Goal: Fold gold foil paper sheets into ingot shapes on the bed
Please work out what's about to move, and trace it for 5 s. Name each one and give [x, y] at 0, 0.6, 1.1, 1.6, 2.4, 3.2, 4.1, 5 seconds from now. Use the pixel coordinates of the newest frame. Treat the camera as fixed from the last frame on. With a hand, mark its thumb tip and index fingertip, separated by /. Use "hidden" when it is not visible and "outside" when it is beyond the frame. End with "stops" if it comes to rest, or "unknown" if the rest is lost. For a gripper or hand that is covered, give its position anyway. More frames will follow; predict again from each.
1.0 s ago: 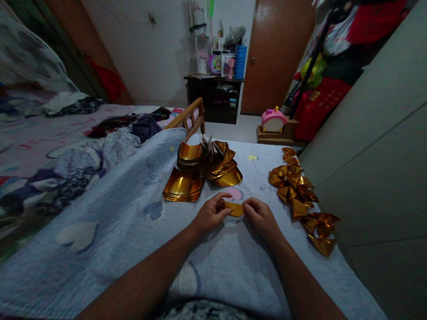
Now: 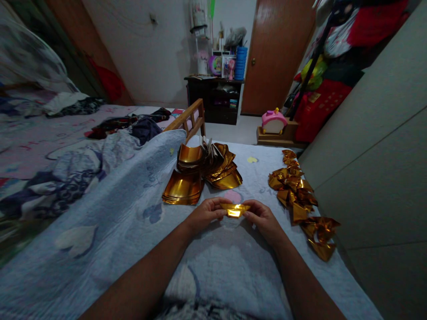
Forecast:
left hand: [228, 213]/[232, 204] [228, 214]/[228, 206] [228, 216]/[230, 211] [225, 210]/[227, 210] [228, 213]/[227, 212] [227, 213]/[226, 212] [229, 215]/[228, 213] [229, 209]/[227, 205]
right hand: [243, 213]/[241, 207] [242, 216]/[243, 212] [243, 220]/[242, 216] [242, 219]/[242, 217] [241, 223]/[242, 220] [242, 221]/[242, 218] [244, 223]/[244, 220] [245, 216]/[244, 213]

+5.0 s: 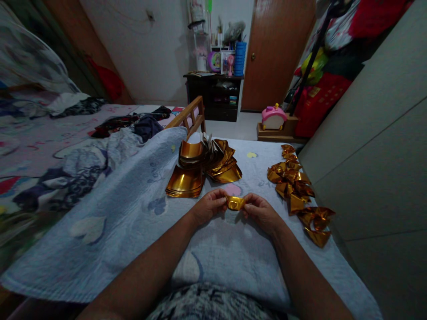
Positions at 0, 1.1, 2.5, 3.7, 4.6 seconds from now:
folded gold foil ingot: [235, 204] [238, 203] [282, 186] hidden hidden
left hand: [229, 201]/[227, 197] [229, 203]/[231, 204] [223, 199]/[226, 197] [209, 186]/[211, 180] [201, 189]/[200, 180]
right hand: [244, 207]/[244, 204] [244, 200]/[246, 201] [272, 188]/[286, 176] [254, 194]/[253, 191] [254, 195]/[251, 194]

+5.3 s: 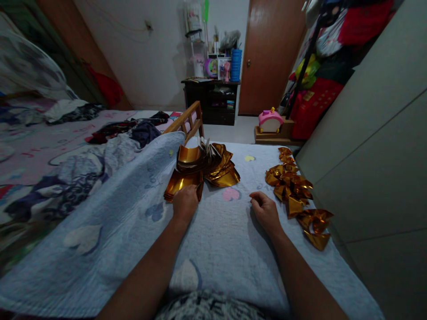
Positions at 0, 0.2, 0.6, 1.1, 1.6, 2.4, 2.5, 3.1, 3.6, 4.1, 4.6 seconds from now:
gold foil sheet with white back: [183, 183] [183, 183] [183, 182] [183, 182] [205, 176] [233, 199] [233, 199] [239, 198] [239, 205] [237, 211] [237, 207]
left hand: [194, 189]/[197, 190] [196, 189]/[196, 191] [198, 187]/[195, 193] [197, 185]/[197, 189] [204, 188]/[204, 190] [225, 204]/[221, 203] [225, 203]/[220, 201] [228, 210]/[227, 208] [219, 208]/[226, 209] [221, 204]/[223, 198] [226, 212]/[228, 196]
right hand: [252, 200]/[249, 198] [252, 200]/[249, 198] [252, 200]/[249, 199] [252, 200]/[249, 199] [251, 201]/[248, 199] [241, 208]/[238, 201] [242, 207]/[238, 205] [247, 203]/[245, 202] [246, 200]/[244, 194] [246, 201]/[243, 198] [244, 211]/[245, 206]

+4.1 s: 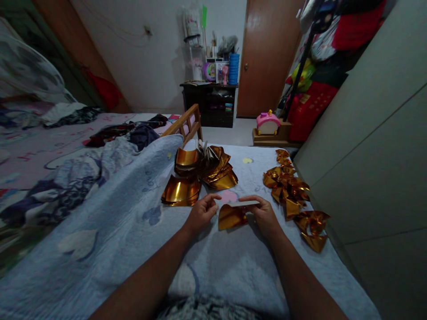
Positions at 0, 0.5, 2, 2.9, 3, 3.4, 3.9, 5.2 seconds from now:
gold foil sheet with white back: [234, 214] [234, 210] [229, 205] [231, 207] [231, 209] stops
left hand: [218, 207]/[221, 200] [224, 215]/[226, 199] [225, 213]/[228, 207] [224, 214]/[224, 208] [225, 214]/[225, 203] [225, 208]/[223, 202] [223, 206]/[224, 208] [223, 206]/[223, 211]
right hand: [244, 204]/[241, 201] [242, 213]/[243, 209] [236, 213]/[232, 212] [238, 211]/[238, 205] [238, 211]/[239, 212] [238, 210]/[238, 213] [238, 210]/[239, 213] [239, 210]/[241, 215]

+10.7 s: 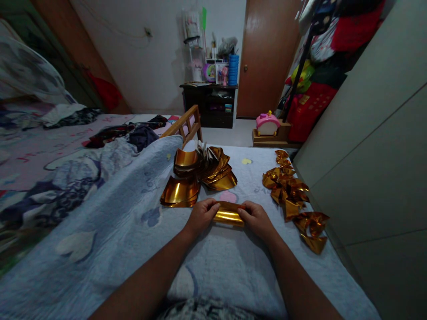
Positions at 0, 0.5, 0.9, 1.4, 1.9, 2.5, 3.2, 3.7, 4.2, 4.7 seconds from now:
left hand: [221, 204]/[221, 211] [220, 204]/[222, 209] [220, 209]/[221, 207] [226, 216]/[226, 215] [226, 221]/[226, 220] [222, 243]/[229, 222] [217, 233]/[222, 229] [215, 232]/[220, 231] [213, 234]/[221, 230] [225, 227]/[225, 219]
right hand: [238, 211]/[239, 215] [239, 207]/[239, 213] [238, 209]/[240, 213] [240, 208]/[241, 204] [235, 212]/[233, 214] [230, 215]/[232, 213] [222, 217]/[231, 210] [234, 221]/[240, 200] [248, 220]/[247, 198] [231, 226]/[233, 221]

